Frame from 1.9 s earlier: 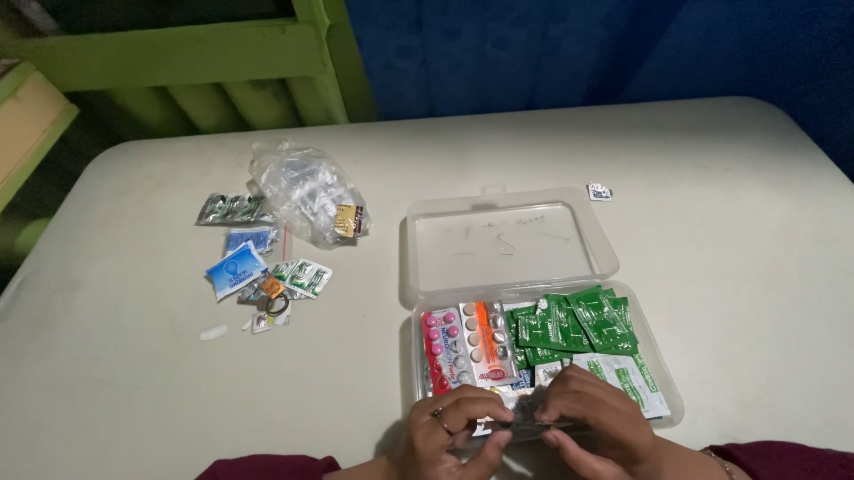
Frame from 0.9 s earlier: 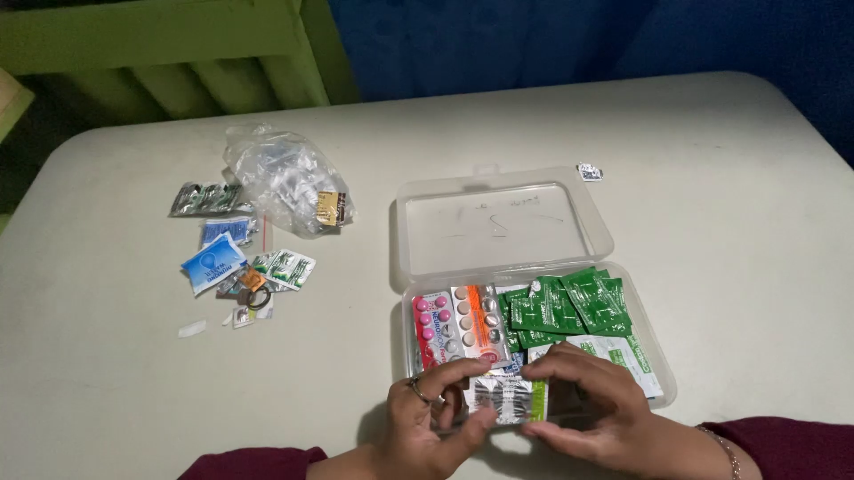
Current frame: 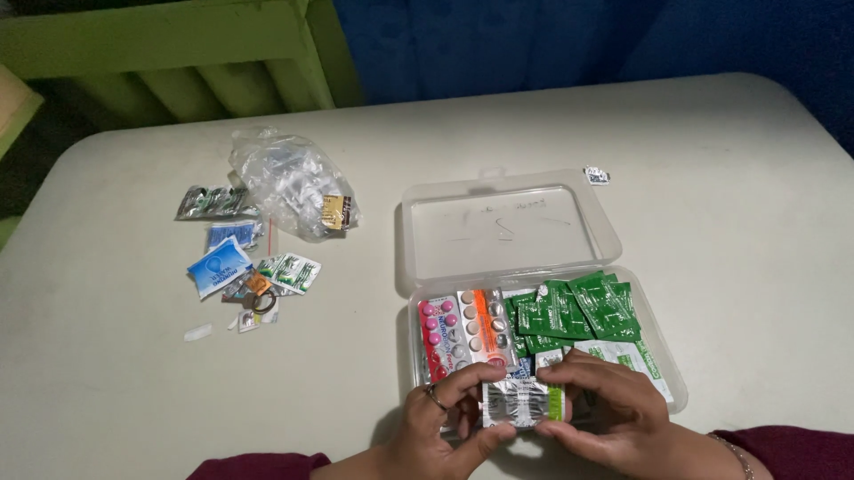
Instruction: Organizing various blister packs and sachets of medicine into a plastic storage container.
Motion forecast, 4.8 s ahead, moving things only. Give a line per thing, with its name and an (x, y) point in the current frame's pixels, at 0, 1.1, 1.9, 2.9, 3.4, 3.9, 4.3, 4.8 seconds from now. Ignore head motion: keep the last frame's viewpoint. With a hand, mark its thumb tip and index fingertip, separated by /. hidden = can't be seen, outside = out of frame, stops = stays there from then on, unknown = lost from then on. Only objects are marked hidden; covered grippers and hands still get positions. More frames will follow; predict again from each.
silver foil medicine strip with lime-green end: (523, 403) (518, 407) (517, 405) (516, 402) (501, 397) (467, 411) stops
left hand: (504, 433)/(498, 375) (499, 430)/(491, 378) (496, 429)/(493, 378) (495, 424)/(484, 371) (490, 406)/(486, 385) (461, 416)/(453, 390) (471, 428)/(454, 393) (454, 445)/(445, 401)
right hand: (545, 429)/(545, 371) (548, 439)/(536, 377) (547, 432)/(536, 373) (554, 420)/(540, 378) (539, 399)/(531, 382) (534, 428)/(511, 396) (516, 467)/(489, 418) (516, 473)/(487, 419)

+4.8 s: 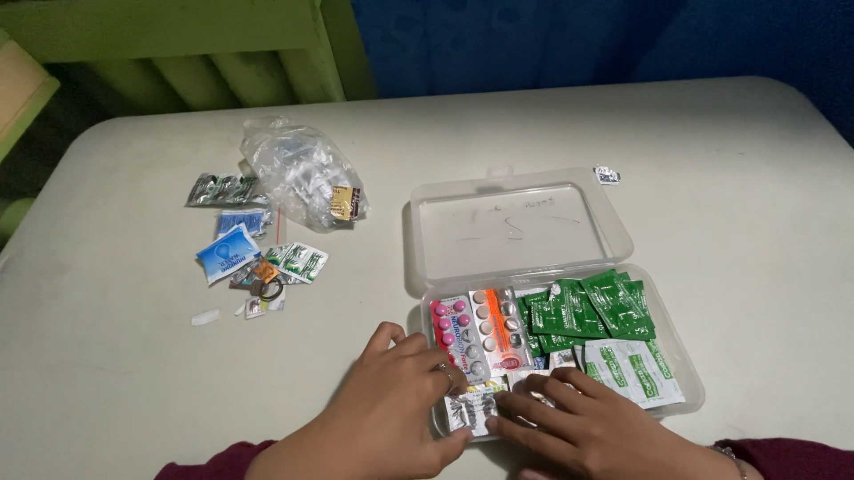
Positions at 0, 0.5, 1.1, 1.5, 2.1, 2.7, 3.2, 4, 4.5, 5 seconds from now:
silver foil medicine strip with lime-green end: (474, 409) (473, 409) (472, 410) (473, 410) (473, 412) (474, 412) (490, 407) (530, 362) (537, 387) (516, 385)
left hand: (460, 441)/(451, 396) (457, 442)/(442, 414) (455, 441)/(453, 400) (457, 443)/(452, 404) (458, 437)/(456, 396) (453, 432)/(459, 395) (474, 426)/(481, 395) (466, 437)/(460, 412) (463, 433)/(462, 387) (465, 408)/(465, 383)
right hand: (521, 470)/(493, 416) (520, 472)/(490, 417) (522, 472)/(493, 418) (521, 473)/(490, 416) (522, 476)/(490, 416) (523, 477)/(492, 418) (531, 469)/(514, 415) (541, 437)/(538, 375) (538, 447)/(527, 388) (536, 450)/(517, 395)

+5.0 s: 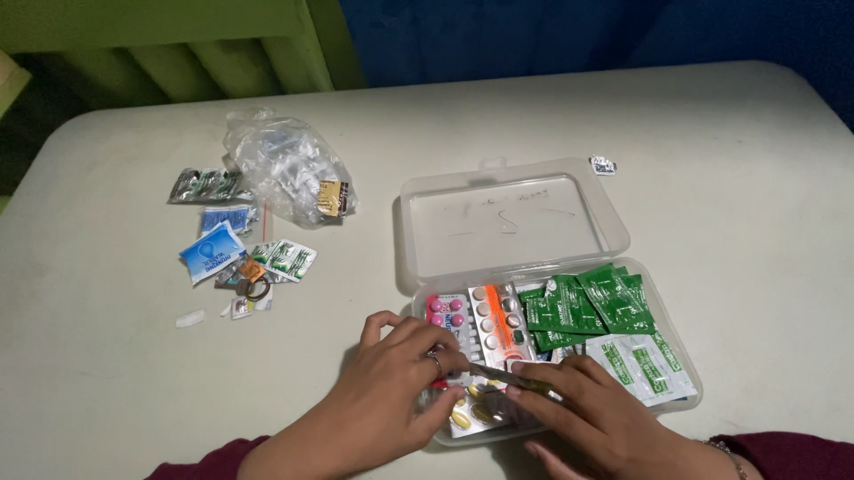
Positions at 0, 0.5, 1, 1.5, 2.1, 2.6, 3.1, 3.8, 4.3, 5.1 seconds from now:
silver foil medicine strip with lime-green end: (510, 379) (511, 377) (512, 372) (521, 365) (532, 349) (532, 341) (530, 342) (516, 366) (515, 366) (492, 412)
left hand: (459, 403)/(458, 377) (456, 428)/(455, 397) (455, 407)/(462, 378) (442, 391)/(469, 362) (480, 402)/(503, 362) (474, 400)/(489, 354) (450, 392)/(450, 340) (460, 368)/(457, 311) (435, 353)/(431, 341) (447, 405)/(451, 390)
right hand: (530, 443)/(511, 389) (532, 440)/(511, 388) (536, 439)/(517, 384) (541, 434)/(527, 378) (547, 425)/(537, 365) (545, 418)/(534, 358) (544, 418)/(533, 356) (543, 431)/(527, 373) (545, 429)/(523, 374) (534, 457)/(502, 420)

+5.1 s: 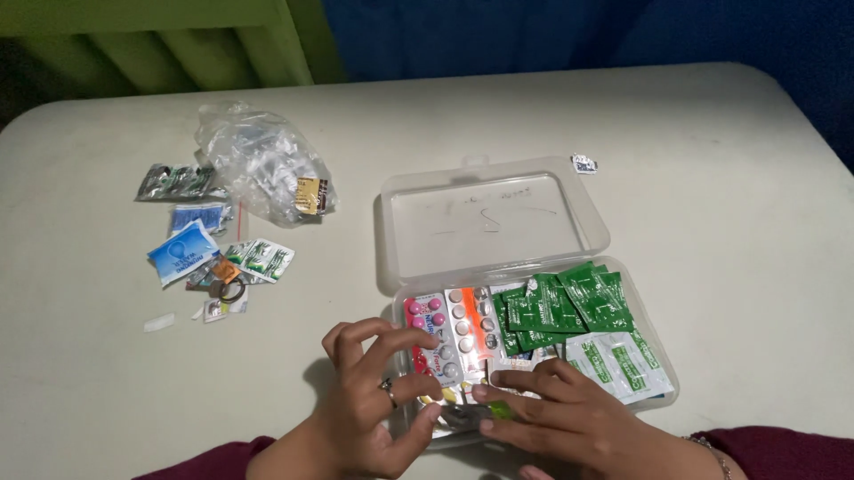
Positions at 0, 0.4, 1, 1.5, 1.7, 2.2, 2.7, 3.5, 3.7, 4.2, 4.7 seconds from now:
silver foil medicine strip with lime-green end: (474, 415) (464, 406) (449, 417) (443, 422) (443, 417) (455, 415) (473, 419) (514, 386) (520, 374) (558, 326) (540, 366)
left hand: (429, 409)/(432, 394) (429, 414)/(429, 394) (420, 397)/(418, 396) (420, 415)/(412, 400) (420, 426)/(415, 399) (418, 451)/(421, 429) (428, 455)/(448, 421) (428, 459)/(456, 387) (430, 457)/(458, 390) (458, 475)/(476, 417) outside/(480, 402)
right hand: (516, 459)/(484, 423) (513, 464)/(479, 416) (502, 464)/(467, 417) (500, 463)/(465, 409) (499, 463)/(464, 412) (505, 461)/(476, 413) (516, 455)/(488, 422) (533, 421)/(515, 359) (535, 405)/(512, 329) (565, 366)/(578, 282) (560, 394)/(543, 308)

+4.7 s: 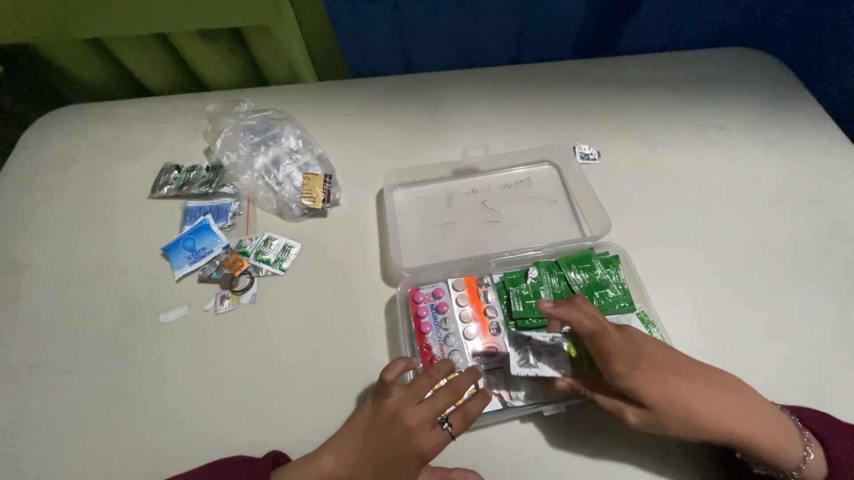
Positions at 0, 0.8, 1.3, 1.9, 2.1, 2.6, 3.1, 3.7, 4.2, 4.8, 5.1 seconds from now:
silver foil medicine strip with lime-green end: (543, 355) (601, 332) (611, 340) (615, 345) (626, 335) (609, 306) (584, 341) (546, 384) (543, 383) stops
left hand: (477, 476)/(484, 391) (515, 472)/(513, 377) (496, 432)/(516, 398) (495, 425)/(510, 399) (495, 426)/(510, 400) (495, 423)/(508, 398) (491, 430)/(513, 399) (491, 427)/(512, 400) (489, 428)/(514, 396) (492, 433)/(525, 399) (488, 427)/(515, 376)
right hand: (564, 382)/(546, 297) (620, 368)/(600, 303) (637, 374)/(604, 323) (621, 377)/(612, 333) (635, 369)/(593, 301) (632, 322)/(598, 272) (593, 350)/(586, 316) (569, 389)/(543, 353) (562, 384)/(541, 349) (560, 388)/(547, 352) (568, 421)/(552, 415)

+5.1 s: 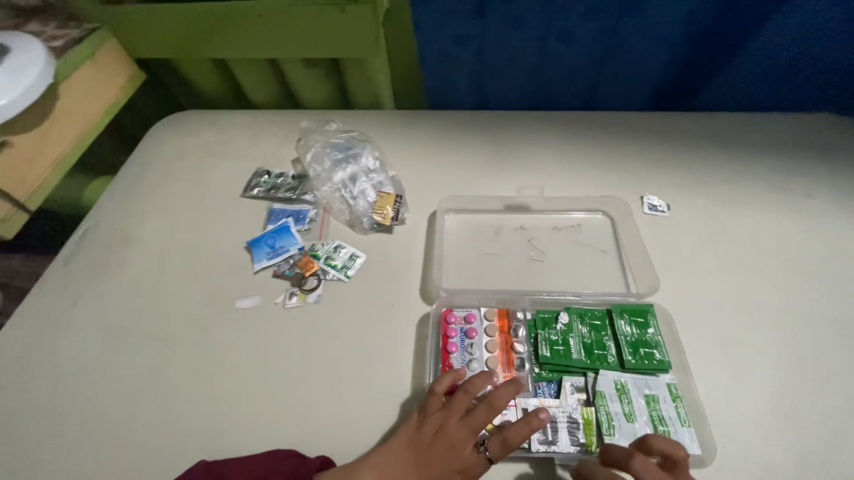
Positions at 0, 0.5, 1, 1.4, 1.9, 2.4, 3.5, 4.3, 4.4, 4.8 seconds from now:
small orange-backed single-tablet blister: (307, 264) (307, 264) (310, 263) (360, 268) (517, 363) (559, 389) (563, 393) (557, 389) stops
left hand: (506, 457)/(540, 411) (452, 368)/(452, 287) (307, 272)/(315, 261) (355, 274)/(357, 268) (511, 374)/(517, 351) (554, 387)/(552, 378) (544, 391)/(566, 393) (423, 307)/(448, 304) (342, 292)/(362, 283) (291, 313)/(280, 283)
right hand: (592, 473)/(576, 461) (590, 452)/(582, 410) (583, 441)/(577, 412) (583, 447)/(578, 419) (582, 468)/(577, 418) (588, 475)/(574, 426) (586, 471)/(577, 427) (598, 455)/(575, 431) (594, 456)/(576, 430) (584, 462)/(571, 427)

